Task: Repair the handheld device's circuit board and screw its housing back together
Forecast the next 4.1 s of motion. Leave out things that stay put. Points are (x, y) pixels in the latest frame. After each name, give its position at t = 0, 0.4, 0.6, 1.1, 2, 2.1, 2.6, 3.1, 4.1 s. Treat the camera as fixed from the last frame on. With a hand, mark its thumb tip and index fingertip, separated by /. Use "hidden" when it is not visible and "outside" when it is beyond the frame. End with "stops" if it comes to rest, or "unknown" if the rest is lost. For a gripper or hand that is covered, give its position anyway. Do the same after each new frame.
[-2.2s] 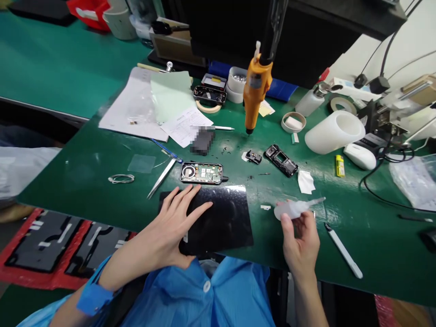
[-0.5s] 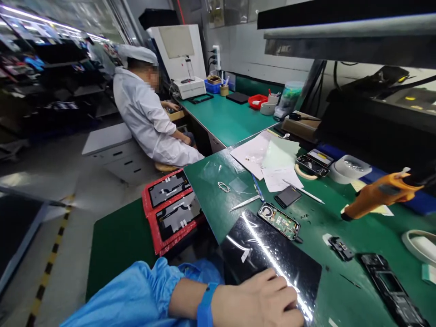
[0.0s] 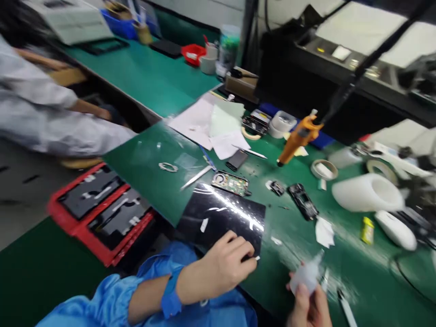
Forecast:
black tablet screen panel: (221, 227) (225, 222) (226, 222) stops
small translucent squeeze bottle: hidden (301, 286) (295, 290) (283, 275) (283, 278) (282, 278) (282, 279) (282, 279) (279, 303)
left hand: (251, 259)/(250, 266) (231, 243)/(234, 252) (227, 246)/(229, 257) (226, 247)/(228, 257) (227, 247)/(229, 255) (227, 247)/(229, 256) (227, 249)/(228, 258) (228, 253)/(231, 262) (232, 255)/(234, 264)

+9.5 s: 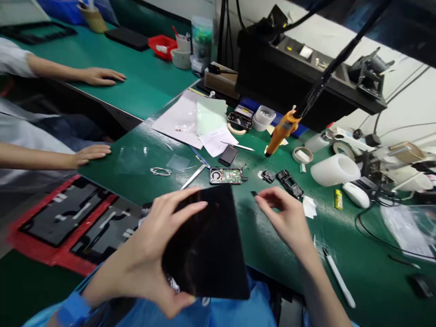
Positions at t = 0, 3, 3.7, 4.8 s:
black tablet screen panel: (201, 243) (196, 221) (226, 219) (224, 219)
small thin plastic pry card: (255, 194) (319, 249) (268, 223) (265, 220)
left hand: (191, 291)/(207, 204) (197, 246)/(228, 204) (229, 244)/(248, 206) (232, 248)/(247, 205)
right hand: (254, 196)/(256, 199) (319, 250)/(308, 262) (270, 221)/(268, 234) (267, 220)/(266, 232)

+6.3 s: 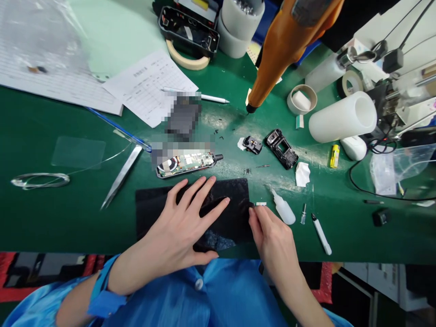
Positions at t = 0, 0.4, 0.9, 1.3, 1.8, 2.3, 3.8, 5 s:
black tablet screen panel: (193, 217) (193, 216) (194, 215) (194, 214) (198, 215) (202, 223) stops
small translucent squeeze bottle: (283, 209) (283, 209) (283, 209) (283, 209) (283, 209) (283, 209) (307, 259) (267, 272)
small thin plastic pry card: (251, 206) (251, 206) (252, 205) (252, 205) (252, 206) (253, 208) (253, 219) (253, 218)
left hand: (218, 249)/(227, 199) (217, 247)/(228, 197) (218, 244)/(229, 196) (217, 241)/(229, 195) (230, 224)/(243, 195) (257, 202)/(251, 206) (256, 208)/(247, 216) (250, 204)/(243, 215)
right hand: (253, 210)/(251, 226) (253, 209)/(254, 227) (254, 206)/(261, 227) (252, 206)/(264, 226) (253, 207)/(264, 227) (253, 209)/(254, 225) (319, 271)/(307, 251) (256, 260)/(262, 269)

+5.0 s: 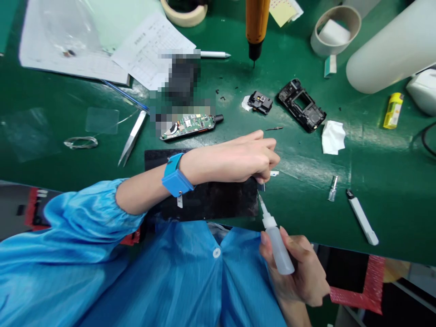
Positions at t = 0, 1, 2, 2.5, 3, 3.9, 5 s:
black tablet screen panel: (202, 185) (202, 185) (202, 185) (202, 185) (202, 185) (200, 200) (203, 200)
small translucent squeeze bottle: (277, 243) (272, 230) (308, 258) (341, 179) stops
small thin plastic pry card: (263, 186) (263, 186) (264, 186) (264, 187) (262, 183) (257, 198) (262, 199)
left hand: (259, 171)/(251, 183) (256, 170)/(251, 183) (260, 170)/(253, 183) (259, 167)/(253, 183) (263, 170)/(250, 181) (216, 229)/(236, 177) (214, 226)/(232, 187)
right hand: (263, 228)/(270, 240) (261, 215)/(269, 224) (299, 240)/(306, 245) (319, 177)/(359, 177) (266, 187)/(262, 193) (265, 204)/(259, 220) (260, 200)/(272, 225)

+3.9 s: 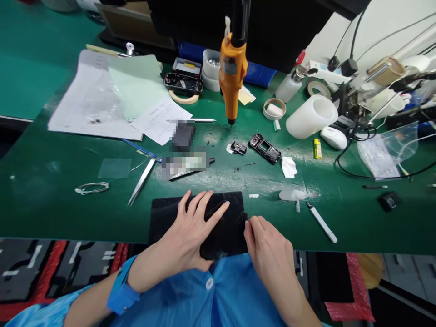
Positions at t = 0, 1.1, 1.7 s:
left hand: (213, 255)/(227, 203) (212, 251)/(225, 211) (211, 254)/(224, 210)
right hand: (250, 220)/(248, 235) (247, 218)/(259, 238) (247, 216)/(255, 237)

